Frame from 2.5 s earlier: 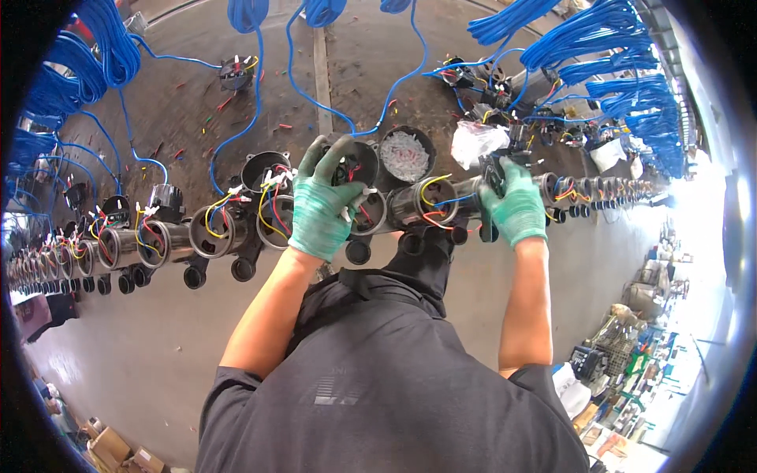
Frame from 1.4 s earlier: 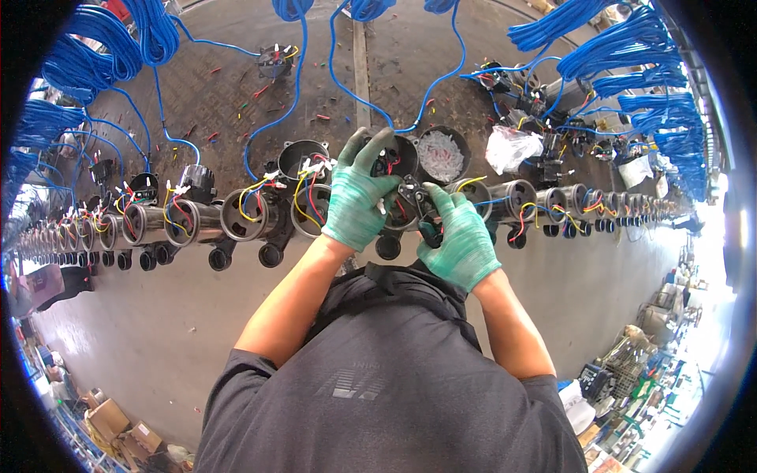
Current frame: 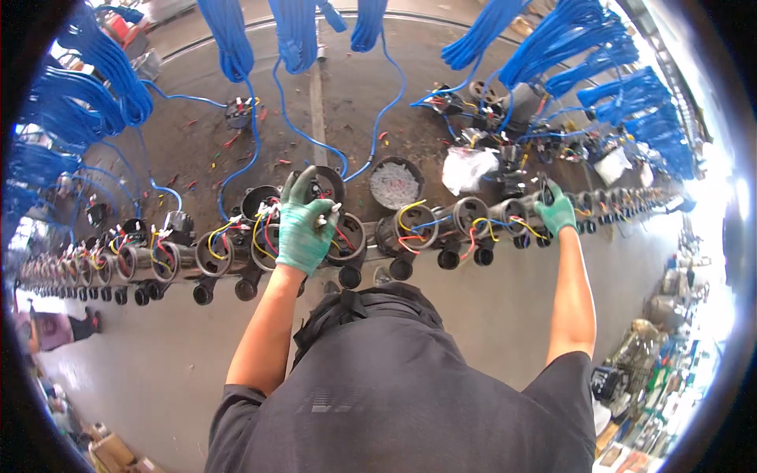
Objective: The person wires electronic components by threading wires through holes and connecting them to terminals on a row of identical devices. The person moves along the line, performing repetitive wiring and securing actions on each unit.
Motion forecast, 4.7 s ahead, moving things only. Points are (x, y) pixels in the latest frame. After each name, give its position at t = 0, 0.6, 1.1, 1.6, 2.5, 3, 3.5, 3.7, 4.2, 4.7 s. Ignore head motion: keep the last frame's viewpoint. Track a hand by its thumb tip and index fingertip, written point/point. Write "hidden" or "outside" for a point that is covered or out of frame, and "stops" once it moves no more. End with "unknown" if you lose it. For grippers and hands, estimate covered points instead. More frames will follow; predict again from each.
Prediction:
dark green-handled crimping pliers: (545, 193) (541, 202) (551, 212) stops
coiled blue power cable: (112, 65) (112, 65) (112, 65) (112, 65) (102, 72) (101, 12) (476, 21) (472, 10) (435, 14) (419, 29)
black pump end cap with wires: (241, 114) (241, 114) (241, 114) (241, 114) (241, 114) (237, 138) (235, 163) (234, 172) (117, 216) (326, 233)
left hand: (332, 211)/(333, 204) (329, 207)/(326, 191) (330, 205)/(325, 191) (340, 208)/(330, 184) (134, 89)/(123, 83) (160, 63)/(147, 55) (254, 143)/(258, 118) (173, 116)/(174, 113) (84, 112)/(73, 89) outside
right hand: (536, 203)/(548, 180) (534, 205)/(547, 182) (438, 135)/(435, 120) (371, 191)/(357, 174) (491, 237)/(487, 220) (320, 173)/(346, 60) outside outside (433, 33)/(424, 40) (373, 271)/(350, 194)

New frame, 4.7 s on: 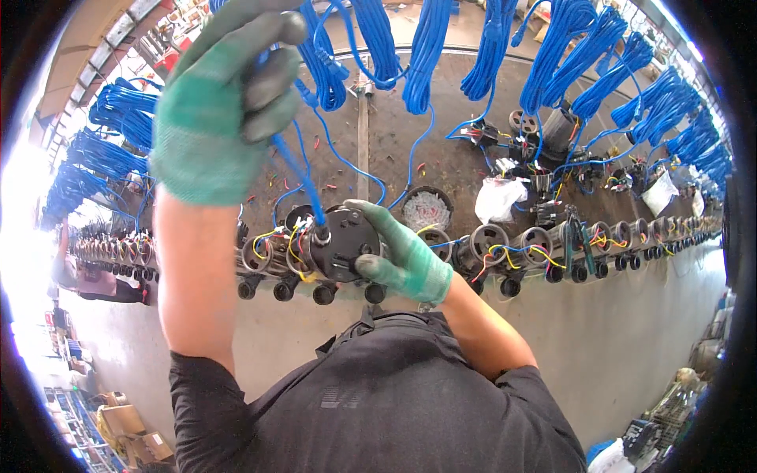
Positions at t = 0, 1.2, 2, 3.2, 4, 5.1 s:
black pump end cap with wires: (345, 245) (481, 294) (434, 230) (396, 211) (409, 206) (393, 209)
coiled blue power cable: (376, 41) (269, 46) (326, 78) stops
left hand: (264, 25)/(287, 1) (322, 47)/(282, 31) (416, 260)/(428, 191) (387, 209)/(386, 200) (395, 208)/(414, 208) (377, 213)/(377, 206)
right hand: (357, 270)/(347, 208) (512, 270)/(482, 256) (458, 197)/(423, 211) (481, 195)/(478, 191) (429, 246)/(430, 234) (418, 262)/(417, 242)

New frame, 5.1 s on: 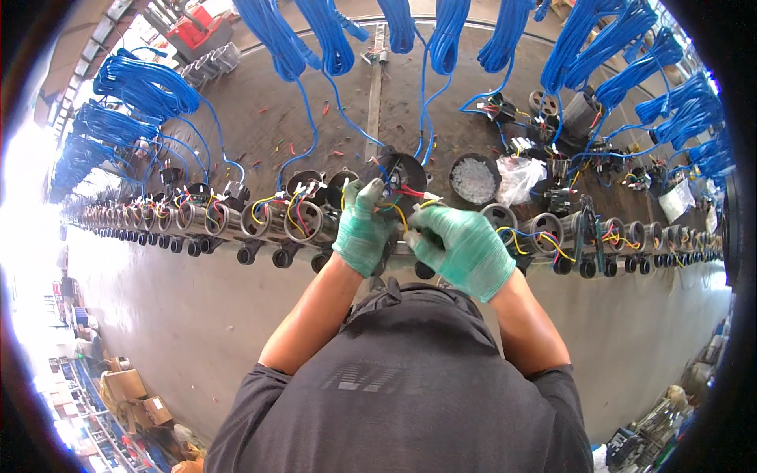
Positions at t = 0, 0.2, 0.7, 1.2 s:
black pump end cap with wires: (399, 180) (398, 183) (413, 208) (419, 205)
left hand: (377, 182)/(380, 175) (381, 182)/(385, 177) (404, 184)/(397, 170) (383, 175)/(394, 173)
right hand: (416, 237)/(417, 216) (409, 244)/(415, 221) (416, 191)/(424, 189) (400, 155)/(399, 150)

